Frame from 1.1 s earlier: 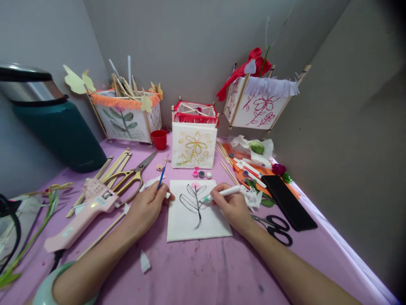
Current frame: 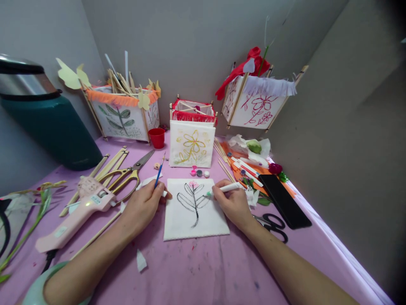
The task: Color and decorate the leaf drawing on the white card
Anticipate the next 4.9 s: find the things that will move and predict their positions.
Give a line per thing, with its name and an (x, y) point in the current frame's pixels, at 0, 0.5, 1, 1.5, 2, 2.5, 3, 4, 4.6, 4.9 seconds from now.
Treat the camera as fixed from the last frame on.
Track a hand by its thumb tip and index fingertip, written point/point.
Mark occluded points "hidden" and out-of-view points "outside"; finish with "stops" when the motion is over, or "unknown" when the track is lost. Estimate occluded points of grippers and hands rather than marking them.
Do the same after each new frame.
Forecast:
white marker with green band: (224, 189) (228, 187) (228, 190) (224, 194) (221, 197) (222, 195) (224, 190) (218, 194) (199, 215) (195, 220)
thin blue paintbrush: (159, 172) (159, 172) (159, 172) (159, 172) (159, 173) (160, 173) (157, 174) (164, 168) (171, 175) (170, 178)
small white marker cap: (164, 193) (164, 194) (165, 194) (164, 193) (164, 194) (164, 194) (162, 191) (166, 188) (170, 196) (171, 203)
left hand: (166, 185)/(168, 195) (166, 184)/(167, 195) (166, 184)/(167, 195) (165, 184)/(167, 195) (165, 184)/(168, 195) (165, 184)/(167, 195) (161, 182)/(165, 188) (167, 180)/(166, 190) (172, 184)/(171, 194) (174, 188)/(174, 201)
right hand: (215, 187)/(215, 194) (220, 184)/(220, 191) (220, 187)/(220, 195) (216, 193)/(217, 201) (209, 197)/(211, 206) (212, 191)/(213, 199) (214, 186)/(213, 193) (216, 201)/(205, 187) (199, 216)/(186, 206) (194, 222)/(180, 211)

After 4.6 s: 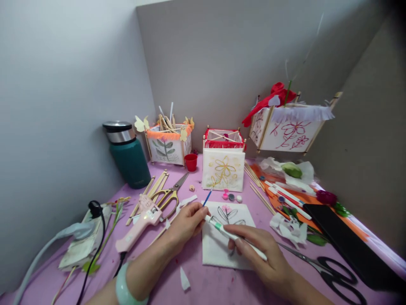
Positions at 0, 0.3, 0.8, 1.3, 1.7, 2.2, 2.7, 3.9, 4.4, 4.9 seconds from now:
white marker with green band: (237, 240) (234, 245) (234, 249) (235, 253) (232, 257) (235, 261) (227, 243) (242, 227) (246, 230) (253, 247)
thin blue paintbrush: (207, 197) (207, 200) (207, 200) (209, 200) (210, 202) (209, 203) (206, 194) (216, 218) (215, 226) (220, 247)
small white marker cap: (207, 218) (208, 224) (208, 225) (209, 225) (211, 227) hidden hidden hidden hidden hidden
left hand: (210, 207)/(208, 216) (211, 211)/(211, 223) (212, 212)/(212, 224) (213, 211)/(214, 223) (213, 213)/(214, 227) (212, 215)/(214, 229) (210, 208)/(217, 213) (223, 227)/(223, 256) (226, 239)/(222, 250) (227, 255)/(230, 266)
right hand: (238, 242)/(224, 229) (233, 248)/(219, 233) (232, 250)/(219, 235) (238, 257)/(221, 247) (232, 258)/(217, 248) (232, 256)/(216, 247) (223, 253)/(212, 230) (243, 222)/(231, 225) (241, 222)/(235, 228) (232, 239)/(228, 245)

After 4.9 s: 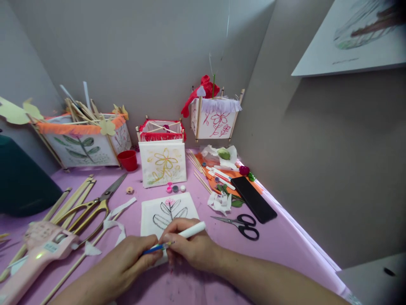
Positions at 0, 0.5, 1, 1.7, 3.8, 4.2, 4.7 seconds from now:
white marker with green band: (185, 235) (182, 234) (184, 237) (183, 235) hidden (198, 191) (202, 194)
thin blue paintbrush: (157, 248) (153, 241) (155, 244) (155, 239) (153, 265) (141, 193) (141, 206)
left hand: (162, 254)/(168, 262) (160, 254)/(163, 267) (162, 257)/(162, 274) (164, 251)/(173, 261) (149, 272)/(139, 287) (138, 202)/(140, 208) (137, 211)/(139, 211)
right hand: (163, 237)/(162, 243) (165, 229)/(163, 242) (165, 233)/(163, 248) (162, 233)/(164, 245) unknown

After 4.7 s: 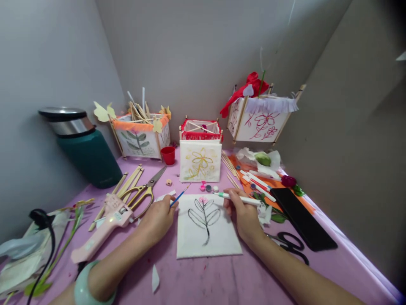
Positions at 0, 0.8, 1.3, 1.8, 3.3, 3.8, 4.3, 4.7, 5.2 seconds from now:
white marker with green band: (239, 198) (232, 197) (229, 196) (231, 195) (227, 198) (228, 198) (229, 198) (225, 201) (222, 202)
left hand: (176, 201)/(176, 201) (181, 201)/(182, 202) (179, 206)/(183, 208) stops
right hand: (229, 191)/(225, 193) (226, 191)/(227, 199) (223, 192)/(224, 200) (225, 191)/(226, 198) (221, 194)/(222, 201) (222, 195)/(223, 201) (222, 195)/(223, 203) (218, 198)/(219, 204) (216, 199)/(217, 205)

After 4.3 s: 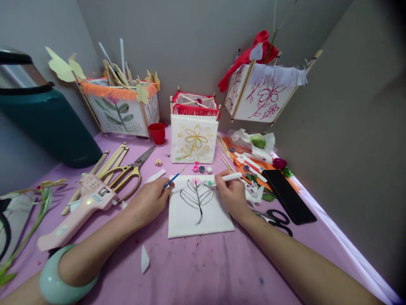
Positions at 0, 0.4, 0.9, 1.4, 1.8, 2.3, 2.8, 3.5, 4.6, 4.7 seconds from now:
white marker with green band: (224, 179) (220, 181) (217, 183) (217, 183) (224, 180) (233, 182) stops
right hand: (217, 176)/(217, 183) (213, 179)/(213, 185) (211, 180)/(211, 186) (211, 181)/(211, 186) (216, 177)/(217, 184) (226, 177)/(228, 185) (222, 177)/(225, 183) (226, 178)/(227, 186) stops

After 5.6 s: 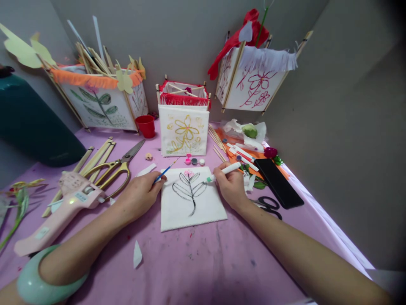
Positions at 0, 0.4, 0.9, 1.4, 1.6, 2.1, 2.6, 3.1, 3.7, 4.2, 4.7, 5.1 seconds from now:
right hand: (216, 169)/(218, 177) (216, 170)/(218, 178) (212, 172)/(215, 179) (217, 170)/(219, 178) (215, 171)/(218, 179) (215, 172)/(217, 180) (212, 171)/(214, 179) (214, 172)/(217, 179) (211, 171)/(214, 179) (213, 173)/(216, 180) (210, 172)/(213, 180) (209, 174)/(212, 181)

